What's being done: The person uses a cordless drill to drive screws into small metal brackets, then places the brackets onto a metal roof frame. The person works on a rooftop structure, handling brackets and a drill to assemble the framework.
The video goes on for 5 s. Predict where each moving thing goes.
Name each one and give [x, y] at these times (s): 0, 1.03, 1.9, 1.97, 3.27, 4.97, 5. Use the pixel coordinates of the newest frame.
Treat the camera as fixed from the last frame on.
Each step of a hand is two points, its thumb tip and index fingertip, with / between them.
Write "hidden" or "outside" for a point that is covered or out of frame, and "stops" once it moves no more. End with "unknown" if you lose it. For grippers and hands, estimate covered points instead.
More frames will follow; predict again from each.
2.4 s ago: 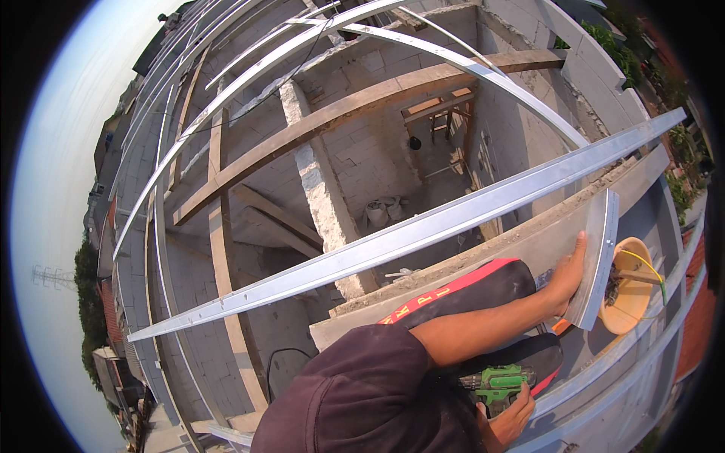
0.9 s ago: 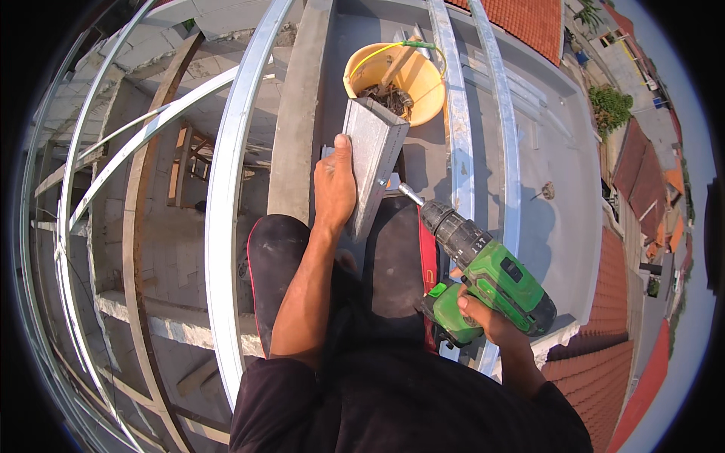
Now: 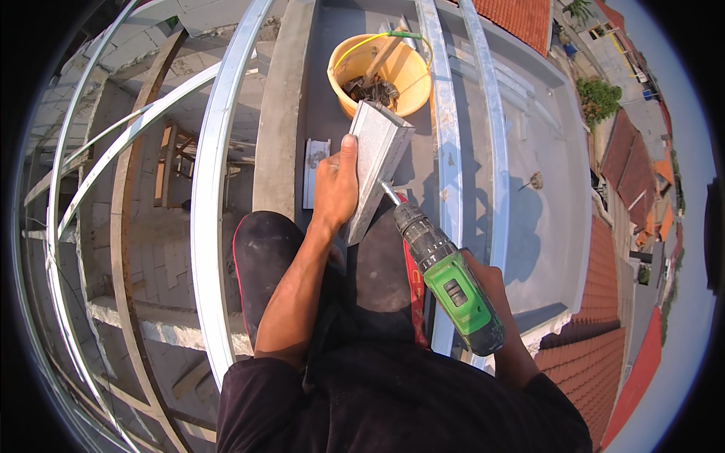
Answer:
green cordless drill: [451, 283] [469, 288] [415, 297] [412, 298] [388, 322] stops
short galvanized channel bracket: [376, 164] [379, 166] [370, 173] [374, 173] [342, 150] [373, 159] [374, 158]
left hand: [349, 135]/[362, 169] [351, 136]/[363, 169] [346, 134]/[355, 177] [352, 137]/[355, 178] [312, 130]/[330, 161] [351, 146]/[342, 158] [353, 147]/[342, 158]
right hand: [441, 287]/[446, 266] [448, 292]/[453, 274] [414, 328]/[403, 321] [411, 330]/[402, 325] [376, 164]/[382, 183] [386, 189]/[379, 202] [387, 189]/[379, 202]

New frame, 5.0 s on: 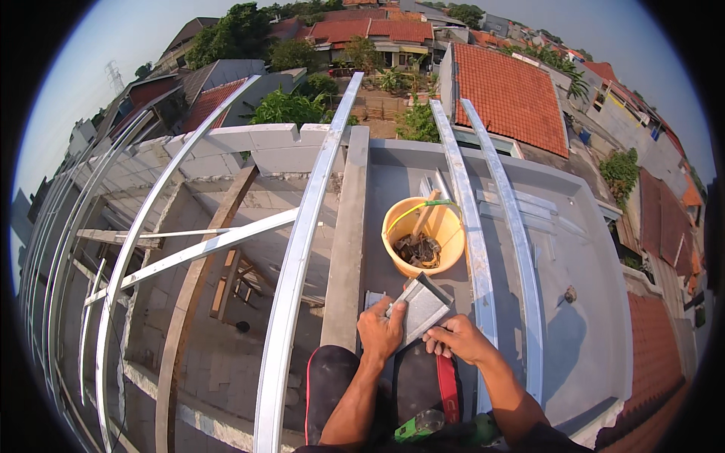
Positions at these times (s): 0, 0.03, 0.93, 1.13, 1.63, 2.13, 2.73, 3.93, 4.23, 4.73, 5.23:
short galvanized channel bracket: [419, 309] [420, 308] [417, 310] [413, 310] [418, 312] [417, 310] [418, 304] [364, 305] [364, 313] [374, 319] [379, 327]
left hand: [403, 301]/[396, 309] [404, 301]/[396, 309] [398, 301]/[396, 310] [394, 302]/[394, 311] [400, 304]/[397, 311] [398, 302]/[396, 311] [401, 298]/[396, 306] [371, 286]/[344, 286] [359, 280]/[346, 279] [353, 304]/[384, 277] [346, 303]/[390, 274]
right hand: [429, 331]/[424, 341] [430, 331]/[424, 341] [430, 328]/[426, 341] [428, 330]/[421, 343] [429, 333]/[427, 345] [435, 328]/[425, 341] [431, 328]/[432, 329] [391, 376]/[399, 375] [446, 285]/[450, 281] [390, 339]/[400, 308] [395, 345]/[402, 341]

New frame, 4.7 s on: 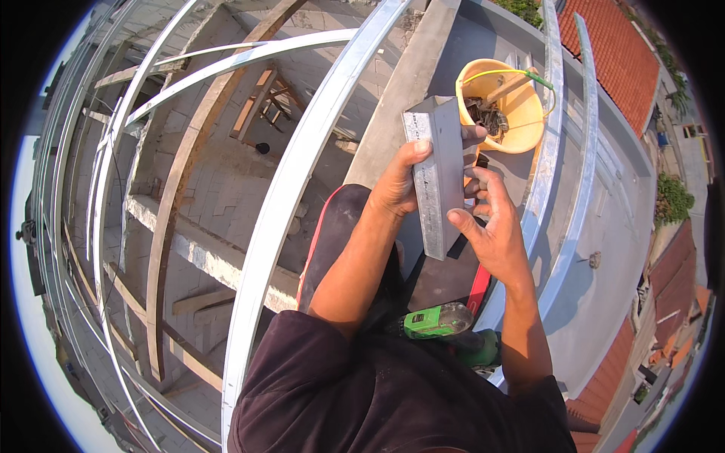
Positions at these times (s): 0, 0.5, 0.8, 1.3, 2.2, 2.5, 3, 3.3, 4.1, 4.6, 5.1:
green cordless drill: [439, 323] [439, 323] [439, 323] [448, 307] [478, 336] [541, 326] [523, 336] [529, 333] [521, 332] [527, 340] [519, 348]
short galvanized channel bracket: [437, 172] [440, 185] [493, 166] [422, 151] [455, 184] [480, 216] [475, 217] [476, 217] [477, 218] [478, 219] [467, 195]
left hand: [424, 141]/[465, 124] [419, 136]/[479, 124] [459, 128]/[488, 152] [376, 107]/[426, 137] [465, 147]/[460, 167] [499, 190]/[478, 204] [498, 185]/[476, 206] [500, 186]/[480, 205] [502, 190]/[483, 208] [502, 191]/[484, 207] [471, 146]/[468, 179]
right hand: [449, 207]/[470, 172] [448, 216]/[452, 212] [490, 198]/[506, 194] [448, 339]/[476, 301] [476, 360]/[487, 336] [504, 337]/[510, 321] [494, 337]/[501, 326] [495, 334]/[504, 325] [491, 335]/[506, 317] [504, 339]/[515, 323] [494, 368]/[501, 343]

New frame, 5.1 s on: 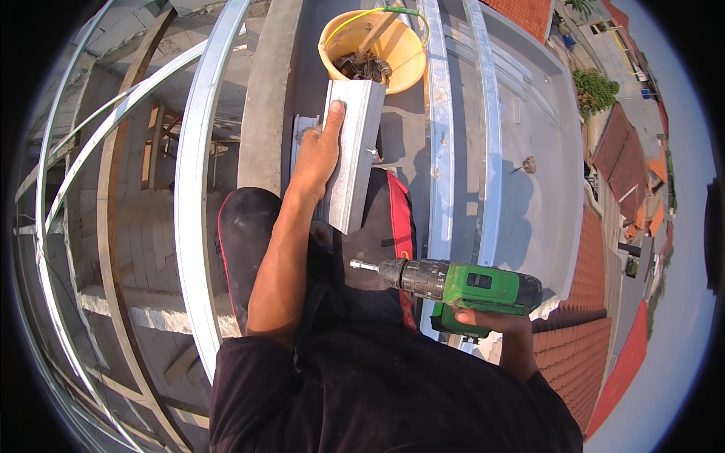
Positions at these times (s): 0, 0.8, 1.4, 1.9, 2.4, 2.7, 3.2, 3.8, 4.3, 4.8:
green cordless drill: [470, 288] [377, 291] stops
short galvanized channel bracket: [353, 153] [352, 153] [328, 107] [347, 108] [339, 111] [335, 116] [275, 121] [326, 115] [310, 143] [312, 136]
left hand: [336, 102]/[352, 137] [345, 107]/[355, 141] [324, 104]/[317, 108] [341, 113]/[330, 116] [335, 113]/[327, 114] [329, 109]/[324, 113] [217, 114]/[242, 111] [270, 82]/[251, 88] [207, 104]/[242, 91] [234, 94]/[276, 90]
right hand: [452, 316]/[450, 289] [389, 280]/[412, 252] [352, 148]/[370, 164] [365, 153]/[368, 159] [362, 154]/[368, 166] [368, 154]/[377, 150] [404, 100]/[412, 107] [326, 125]/[341, 117] [315, 161]/[326, 152] [389, 213]/[402, 204]

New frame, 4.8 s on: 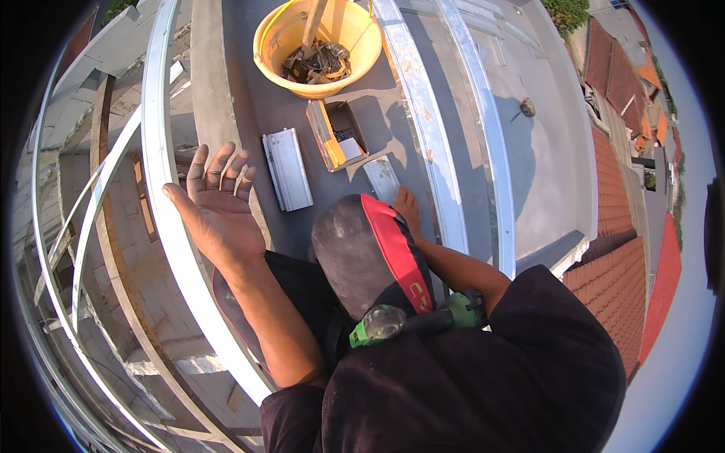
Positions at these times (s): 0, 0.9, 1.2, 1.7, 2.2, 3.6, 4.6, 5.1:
green cordless drill: [387, 325] [387, 325] [387, 325] [384, 297] [389, 323] [486, 280] [480, 290] [471, 290]
short galvanized channel bracket: [384, 181] [398, 136] [295, 109] [232, 158] [247, 160] [339, 190] [347, 193] [344, 197]
left hand: [162, 189]/[208, 150] [298, 140]/[300, 133] [264, 163]/[281, 117] [211, 154]/[240, 131] [194, 154]/[250, 128] [325, 153]/[339, 162] [341, 156]/[347, 165] [351, 170]/[349, 171]
right hand: [389, 204]/[400, 189] [393, 182]/[399, 162] [342, 180]/[357, 97] [416, 308]/[419, 265] [414, 322]/[398, 304] [458, 290]/[461, 279] [460, 297]/[464, 272] [458, 292]/[465, 272]

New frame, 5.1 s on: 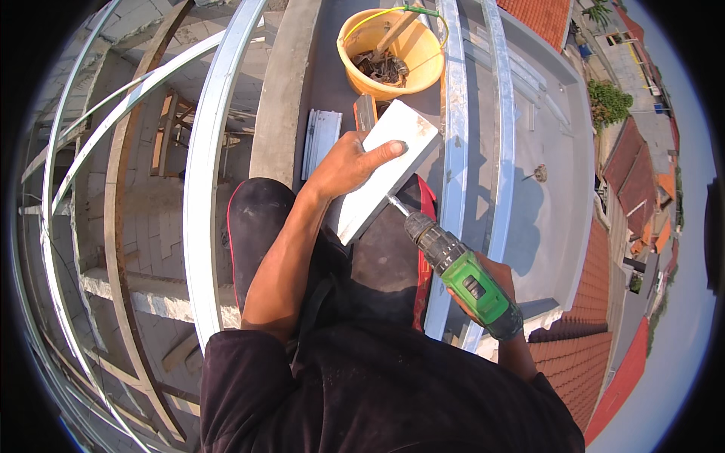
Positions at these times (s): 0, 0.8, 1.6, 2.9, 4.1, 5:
green cordless drill: [467, 277] [473, 276] [476, 278] [370, 315] [377, 295] [377, 295]
short galvanized channel bracket: [382, 170] [382, 172] [381, 171] [321, 128] [282, 117] [298, 119]
left hand: [401, 146]/[390, 154] [403, 141]/[392, 153] [403, 140]/[389, 150] [285, 84]/[322, 103] [222, 97]/[257, 93] [230, 98]/[308, 90]
right hand: [450, 286]/[460, 270] [448, 288]/[457, 270] [453, 287]/[460, 264] [381, 332]/[391, 306] [408, 114]/[412, 117] [356, 154]/[331, 165]

